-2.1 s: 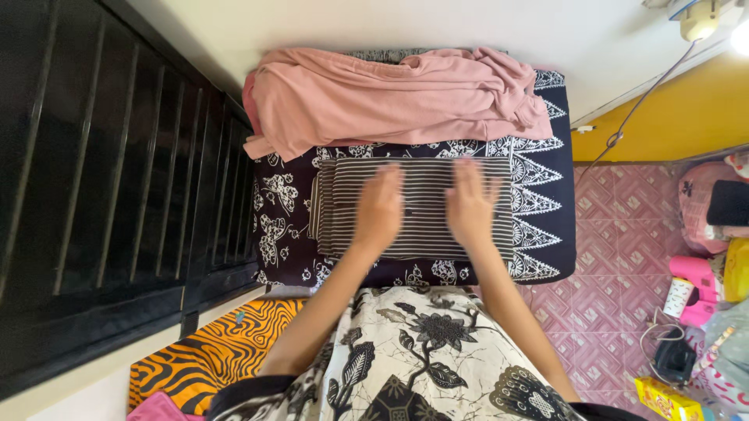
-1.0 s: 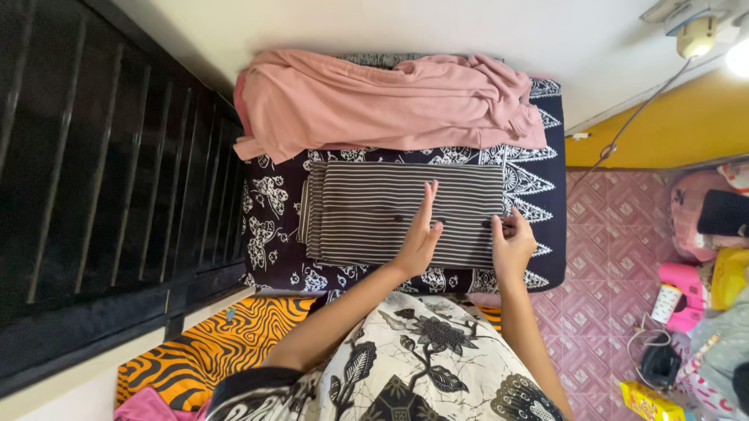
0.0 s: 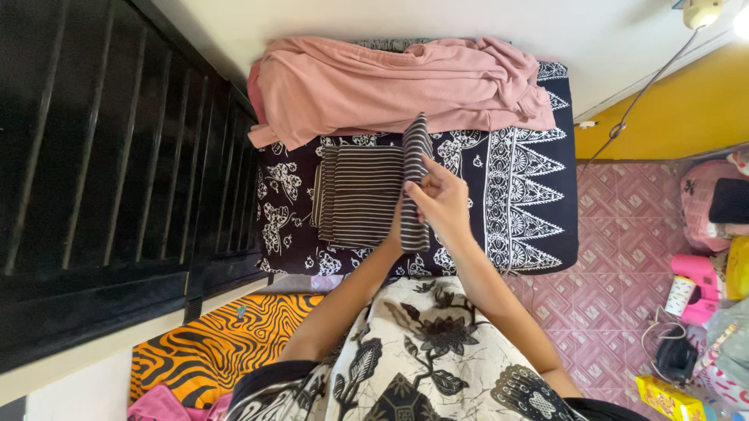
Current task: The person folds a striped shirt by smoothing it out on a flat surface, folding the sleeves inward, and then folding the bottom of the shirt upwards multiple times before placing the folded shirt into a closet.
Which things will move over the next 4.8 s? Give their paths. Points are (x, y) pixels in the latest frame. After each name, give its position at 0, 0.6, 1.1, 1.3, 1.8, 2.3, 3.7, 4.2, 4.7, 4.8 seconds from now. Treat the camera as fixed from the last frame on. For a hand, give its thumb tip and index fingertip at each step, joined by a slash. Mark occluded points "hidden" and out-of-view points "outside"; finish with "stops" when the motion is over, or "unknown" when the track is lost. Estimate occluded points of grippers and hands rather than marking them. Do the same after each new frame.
dark striped collared shirt: (380, 194) (380, 195) (380, 197) (380, 196) (360, 188) stops
left hand: (414, 183)/(431, 183) (358, 188)/(354, 181) (349, 189)/(331, 168) (381, 191)/(382, 166) (388, 196)/(374, 161) (340, 157)/(334, 152) (371, 184)/(357, 153) (333, 178)/(328, 154) (382, 200)/(379, 180) (379, 202)/(377, 182)
right hand: (406, 184)/(421, 155) (418, 192)/(415, 175) (417, 200)/(429, 170) (410, 180)/(417, 151) (402, 184)/(406, 152) (425, 156)/(428, 153) (400, 182)/(402, 156) (409, 194)/(414, 167) (383, 197)/(383, 172) (381, 200)/(382, 174)

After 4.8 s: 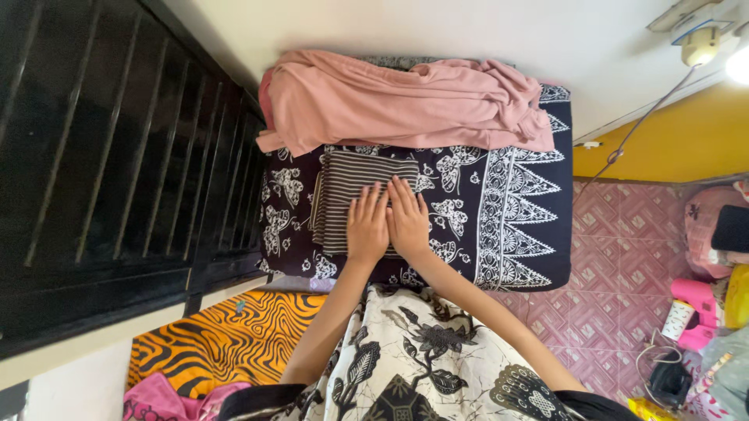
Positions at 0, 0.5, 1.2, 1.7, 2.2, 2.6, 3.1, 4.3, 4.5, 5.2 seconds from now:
left hand: (386, 212)/(385, 192) (351, 210)/(349, 185) (386, 194)/(384, 168) (378, 191)/(373, 161) (352, 167)/(346, 149) (377, 188)/(374, 166) (346, 183)/(350, 158) (353, 218)/(340, 215) (348, 207)/(339, 207) (351, 204)/(345, 183)
right hand: (388, 210)/(391, 184) (387, 208)/(390, 181) (386, 190)/(389, 165) (389, 192)/(395, 165) (416, 178)/(428, 160) (381, 192)/(384, 168) (426, 193)/(427, 172) (408, 208)/(412, 182) (410, 207)/(414, 183) (399, 202)/(400, 175)

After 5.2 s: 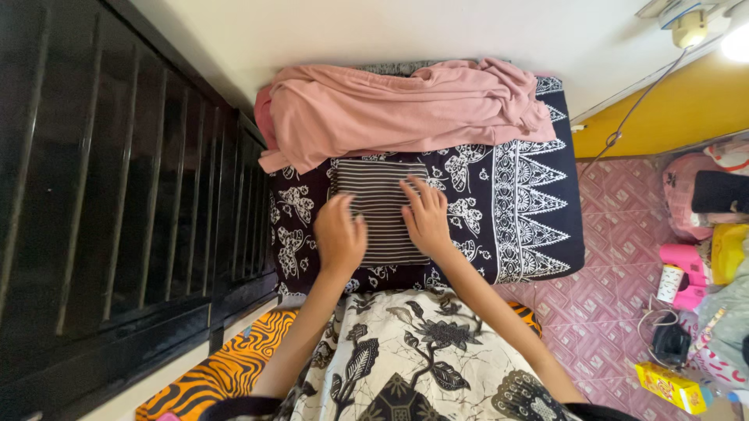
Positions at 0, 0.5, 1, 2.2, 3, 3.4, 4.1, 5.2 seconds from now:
dark striped collared shirt: (378, 212) (377, 214) (377, 214) (434, 184) (426, 223) (424, 222) (415, 220) (412, 222)
left hand: (357, 217)/(349, 196) (373, 196)/(366, 171) (349, 194)/(352, 171) (341, 171)/(399, 176) (382, 207)/(398, 213) (385, 206)/(373, 203) (387, 209)/(367, 189) (377, 188)/(374, 181)
right hand: (404, 209)/(402, 183) (397, 194)/(396, 169) (414, 191)/(424, 167) (431, 213)/(414, 195) (469, 216)/(472, 218) (471, 211)/(477, 203) (448, 203)/(454, 183) (396, 179)/(406, 166)

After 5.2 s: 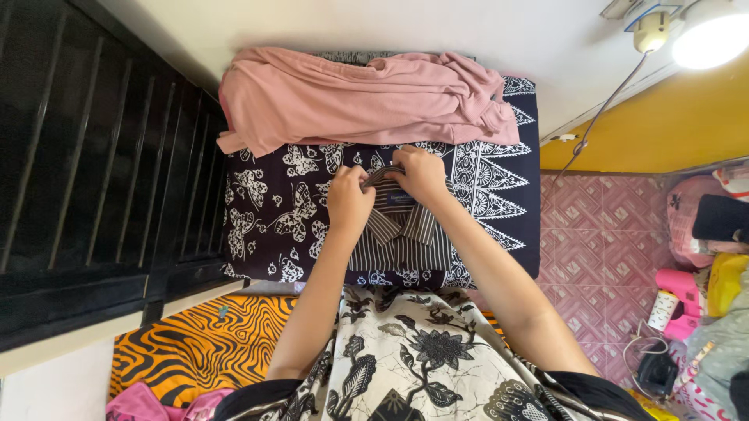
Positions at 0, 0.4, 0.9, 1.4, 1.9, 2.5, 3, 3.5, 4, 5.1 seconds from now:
left hand: (366, 187)/(363, 179) (367, 188)/(361, 176) (404, 184)/(405, 162) (407, 187)/(406, 172) (392, 239)/(396, 233) (395, 202)/(392, 186) (377, 168)/(384, 162) (354, 192)/(343, 187) (347, 196)/(344, 208) (364, 236)/(345, 229)
right hand: (386, 179)/(396, 166) (416, 171)/(417, 159) (437, 203)/(423, 204) (420, 240)/(417, 230) (417, 239)/(415, 231) (388, 243)/(403, 224) (389, 239)/(396, 236) (456, 206)/(462, 196) (446, 189)/(451, 194) (440, 232)/(454, 217)

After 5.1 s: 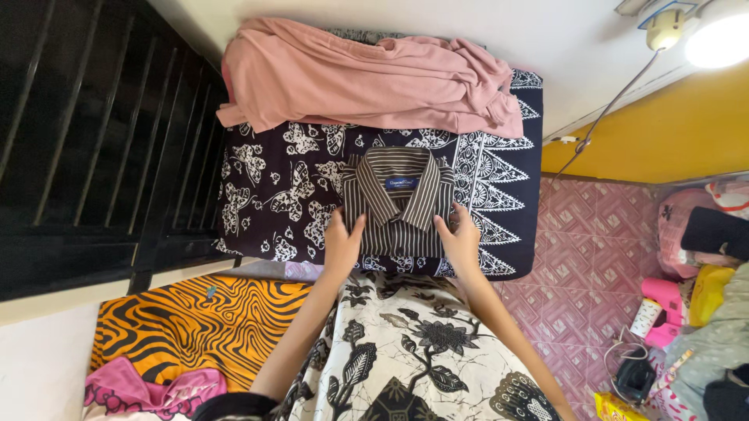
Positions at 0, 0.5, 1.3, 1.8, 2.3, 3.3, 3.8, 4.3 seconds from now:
dark striped collared shirt: (398, 205) (403, 203) (354, 203) (345, 207) (349, 224) (378, 258) (344, 261) (295, 269)
left hand: (363, 217)/(344, 209) (355, 215)/(372, 214) (275, 200)/(303, 199) (272, 195)/(268, 161) (292, 211)/(305, 194) (334, 269)/(340, 239) (297, 278)/(307, 254) (259, 304)/(252, 260)
right hand: (438, 218)/(453, 205) (459, 211)/(451, 203) (421, 209)/(399, 199) (411, 214)/(399, 208) (406, 225)/(427, 198) (429, 268)/(423, 241) (385, 274)/(389, 244) (331, 293)/(350, 244)

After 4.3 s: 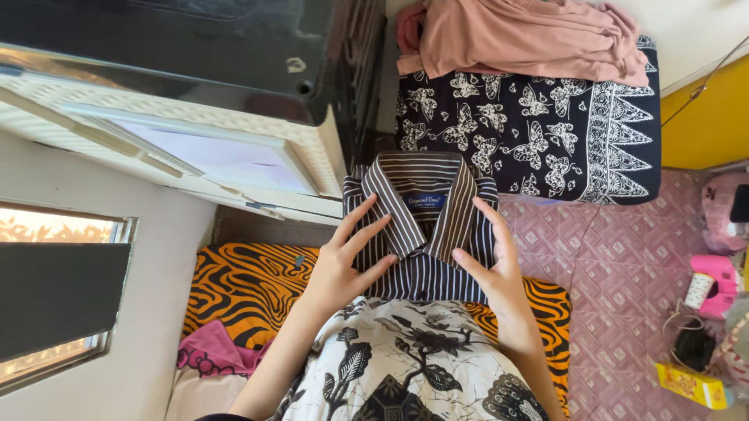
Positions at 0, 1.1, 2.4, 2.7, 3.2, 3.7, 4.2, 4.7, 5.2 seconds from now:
dark striped collared shirt: (421, 229) (371, 251) (226, 204) (141, 155) (58, 114) (11, 19) (15, 26) (86, 16) (86, 16)
left hand: (392, 261)/(388, 218) (351, 277)/(338, 229) (197, 248)/(172, 188) (100, 211)/(60, 138) (3, 176)/outside outside outside (19, 113)/outside (74, 103)/(37, 80)
right hand: (454, 253)/(472, 206) (387, 286)/(399, 234) (251, 248)/(263, 197) (167, 208)/(186, 158) (84, 180)/(103, 133) (10, 103)/(40, 45) (39, 144)/(52, 98) (119, 139)/(113, 137) (115, 111)/(100, 76)

